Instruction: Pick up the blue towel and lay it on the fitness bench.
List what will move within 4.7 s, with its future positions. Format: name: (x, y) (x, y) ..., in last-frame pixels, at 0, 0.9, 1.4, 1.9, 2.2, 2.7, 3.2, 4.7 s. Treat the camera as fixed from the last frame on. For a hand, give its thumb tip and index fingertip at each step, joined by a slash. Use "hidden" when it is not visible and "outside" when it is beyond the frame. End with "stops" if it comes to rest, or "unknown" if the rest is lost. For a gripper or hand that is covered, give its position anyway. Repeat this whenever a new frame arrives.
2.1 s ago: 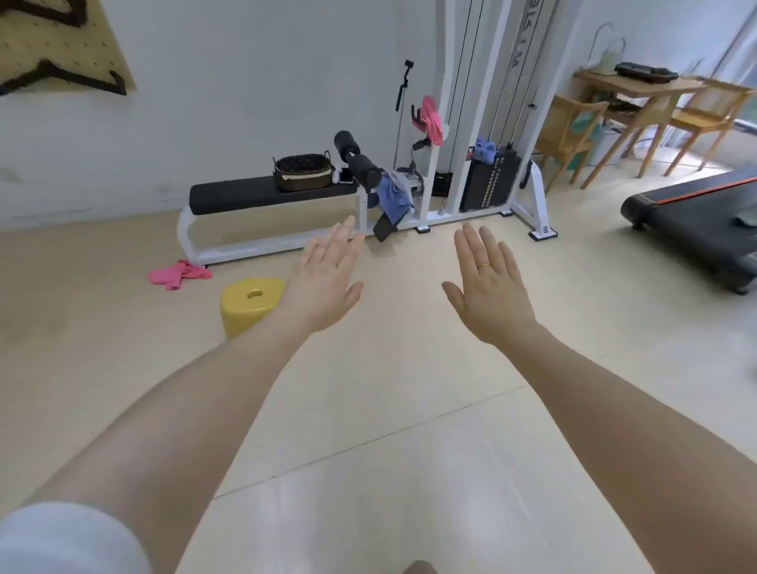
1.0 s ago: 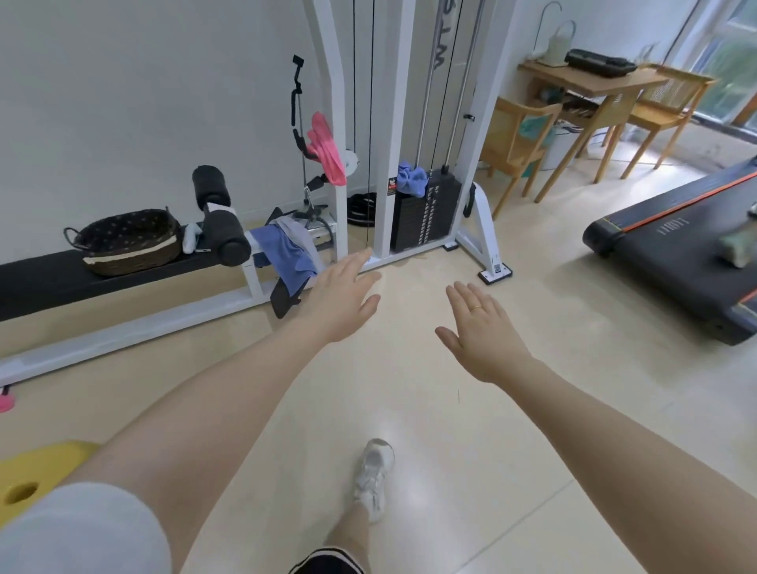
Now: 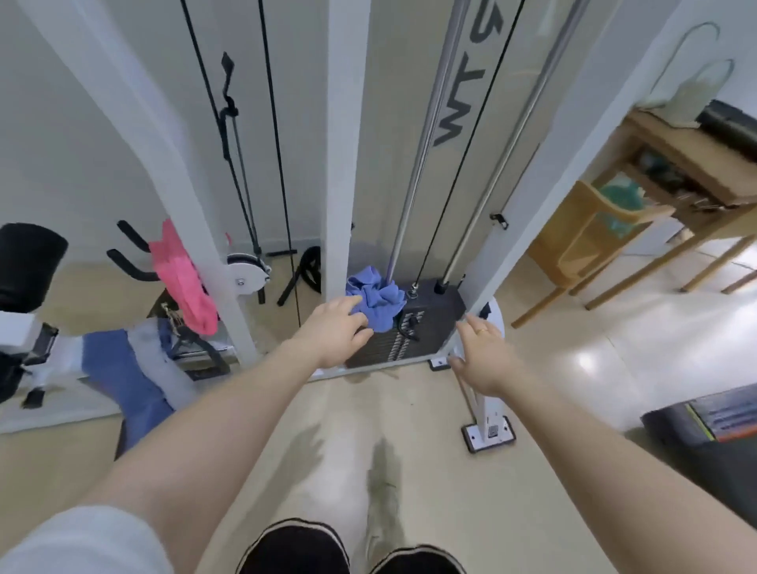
blue towel: (377, 297) (370, 300) (353, 385) outside outside outside outside outside
left hand: (369, 328)/(364, 319) (354, 299)/(355, 303) (312, 348)/(302, 346) outside outside outside outside outside
right hand: (450, 351)/(456, 317) (379, 304)/(381, 306) (330, 332)/(317, 343) outside outside outside outside outside

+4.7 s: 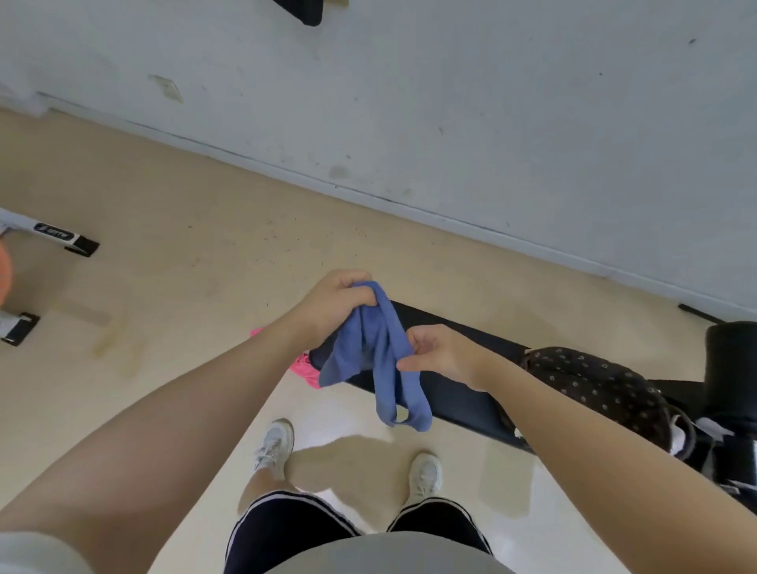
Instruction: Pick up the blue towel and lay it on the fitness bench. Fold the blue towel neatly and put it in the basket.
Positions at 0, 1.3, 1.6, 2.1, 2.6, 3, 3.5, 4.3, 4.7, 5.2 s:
blue towel: (374, 349) (378, 361) (377, 362) (393, 361) (394, 361) (390, 368) (385, 355) (341, 345) (356, 359) (375, 359)
left hand: (371, 299)/(361, 300) (392, 340)/(395, 323) (398, 344)/(396, 315) (395, 337)/(390, 310) (391, 330)/(390, 306) (382, 363)/(384, 340) (307, 337)/(312, 334) (283, 313)/(272, 321) (324, 339)/(326, 321) (408, 366)/(419, 350)
right hand: (396, 363)/(402, 360) (410, 308)/(409, 312) (423, 360)/(421, 370) (468, 326)/(468, 329) (464, 361)/(469, 354) (462, 352)/(462, 336) (333, 323)/(328, 304) (300, 281)/(297, 280) (336, 313)/(341, 294) (470, 365)/(478, 349)

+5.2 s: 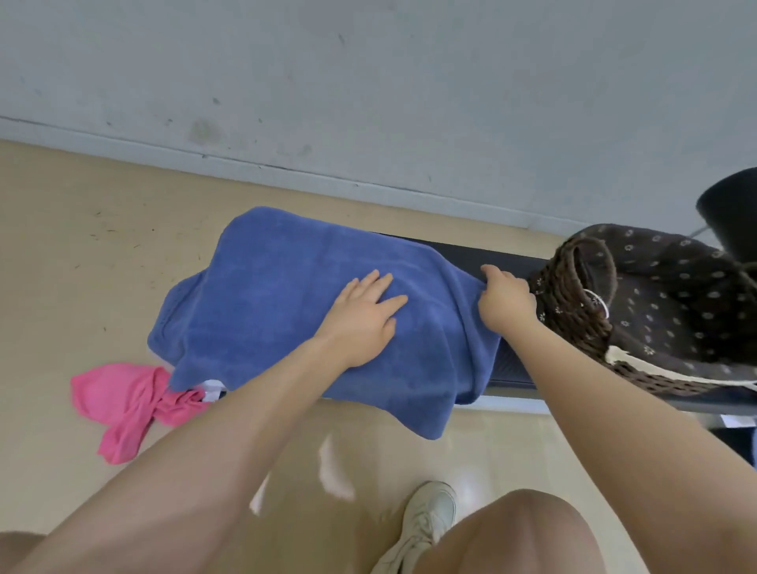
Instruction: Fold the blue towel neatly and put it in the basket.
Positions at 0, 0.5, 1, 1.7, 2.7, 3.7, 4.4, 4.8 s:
blue towel: (331, 314) (361, 313) (357, 322) (368, 336) (319, 299) (270, 324) (304, 310) (331, 312)
left hand: (395, 310)/(404, 283) (428, 316)/(418, 273) (448, 371)/(457, 326) (455, 406)/(464, 361) (164, 328)/(156, 325) (158, 301)/(144, 297) (218, 329)/(214, 321) (251, 334)/(259, 334)
right hand: (486, 290)/(485, 266) (518, 242)/(504, 232) (547, 366)/(541, 394) (510, 449)/(509, 458) (177, 288)/(167, 294) (182, 275)/(196, 282) (286, 222)/(277, 227) (262, 225)/(269, 229)

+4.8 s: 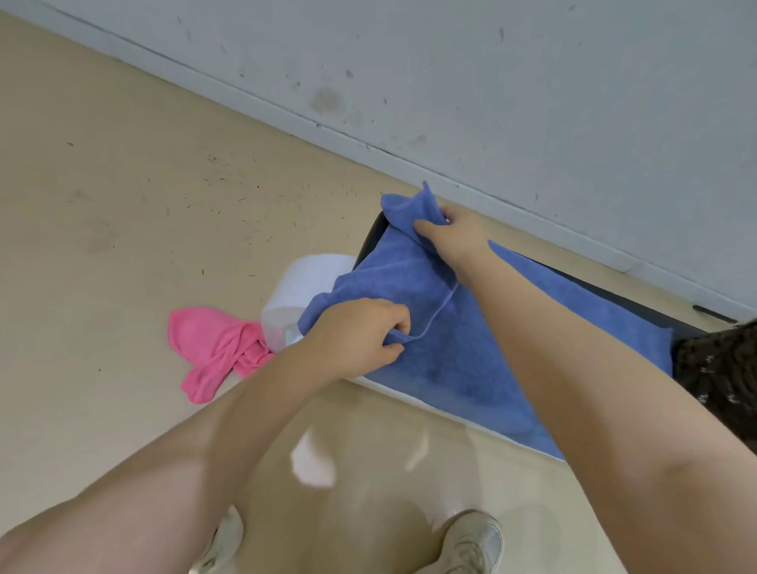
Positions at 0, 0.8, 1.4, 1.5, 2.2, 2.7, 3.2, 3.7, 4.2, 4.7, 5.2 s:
blue towel: (473, 331) (557, 358) (573, 374) (559, 367) (501, 346) (488, 343) (492, 343) (520, 367) (508, 371) (523, 391) (516, 384)
left hand: (397, 335)/(402, 337) (620, 412)/(617, 417) (607, 352)/(607, 355) (541, 285)/(546, 275) (436, 218)/(440, 223) (430, 220)/(417, 219) (424, 217)/(401, 194) (391, 325)/(378, 327) (378, 377)/(391, 376) (418, 402)/(422, 391) (425, 409)/(418, 405)
right hand: (419, 222)/(427, 228) (644, 274)/(630, 284) (681, 358)/(669, 341) (677, 354)/(664, 339) (617, 295)/(592, 310) (606, 285)/(610, 298) (620, 283)/(611, 286) (642, 438)/(623, 445) (600, 445)/(612, 458) (639, 452)/(647, 466) (619, 454)/(589, 457)

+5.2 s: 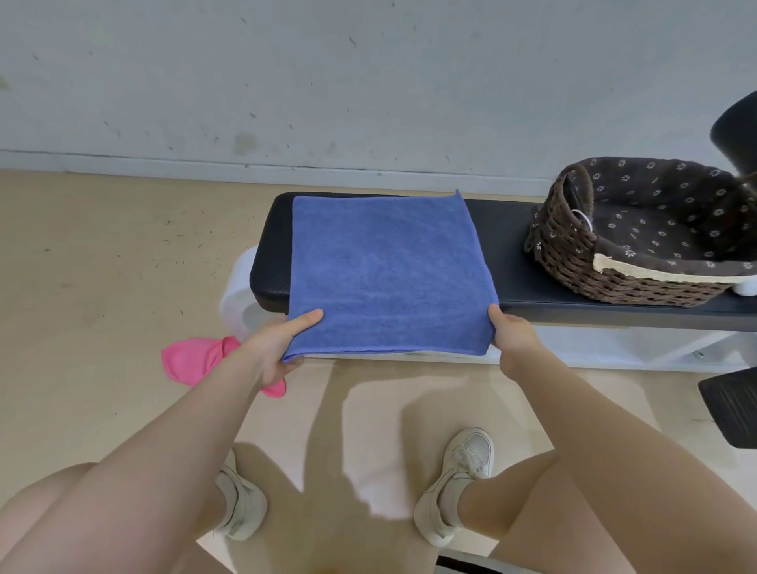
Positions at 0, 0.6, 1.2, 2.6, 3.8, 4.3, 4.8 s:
blue towel: (386, 276) (385, 278) (386, 279) (388, 250) (389, 250) (381, 250) (360, 242)
left hand: (323, 312)/(324, 316) (307, 319)/(314, 313) (274, 336)/(299, 322) (302, 215)/(313, 226) (376, 254)/(346, 212) (434, 258)/(419, 221) (400, 237)/(414, 224)
right hand: (489, 304)/(480, 320) (478, 322)/(491, 299) (508, 323)/(490, 306) (475, 215)/(474, 228) (453, 235)/(471, 214) (451, 256)/(462, 262) (401, 226)/(404, 219)

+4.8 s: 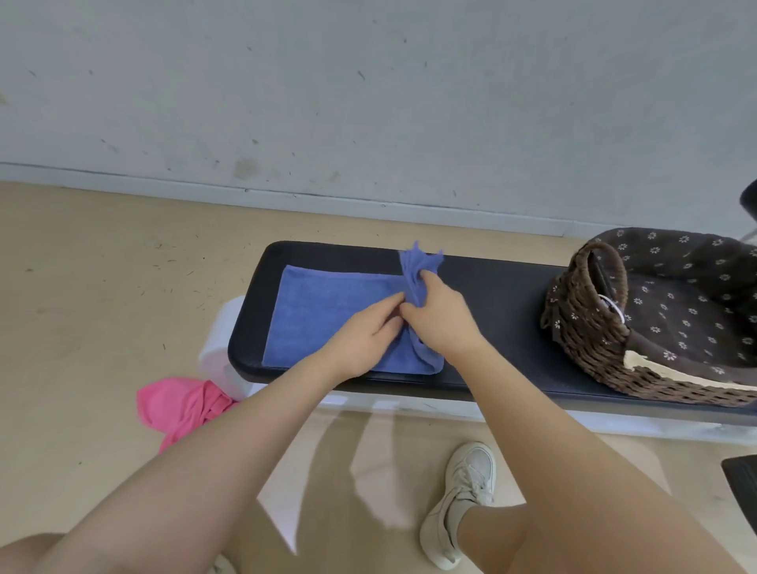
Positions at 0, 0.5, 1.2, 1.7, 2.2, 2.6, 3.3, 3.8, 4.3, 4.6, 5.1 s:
blue towel: (355, 320) (339, 315) (346, 316) (379, 308) (389, 314) (386, 315) (586, 281) outside (755, 302) outside outside
left hand: (401, 314)/(418, 296) (353, 292)/(363, 316) (307, 310)/(297, 312) (400, 304)/(398, 281) (410, 338)/(403, 319) (394, 301)/(386, 290) (519, 231)/(532, 242) (727, 260)/(708, 258) (650, 280)/(646, 282) (632, 312)/(622, 303) (482, 274)/(479, 262)
right hand: (403, 300)/(407, 291) (363, 303)/(359, 300) (350, 320)/(360, 281) (401, 287)/(390, 292) (403, 287)/(423, 293) (391, 305)/(393, 309) (583, 283)/(625, 231) outside (746, 305)/outside (701, 336)/(691, 295) (567, 265)/(546, 266)

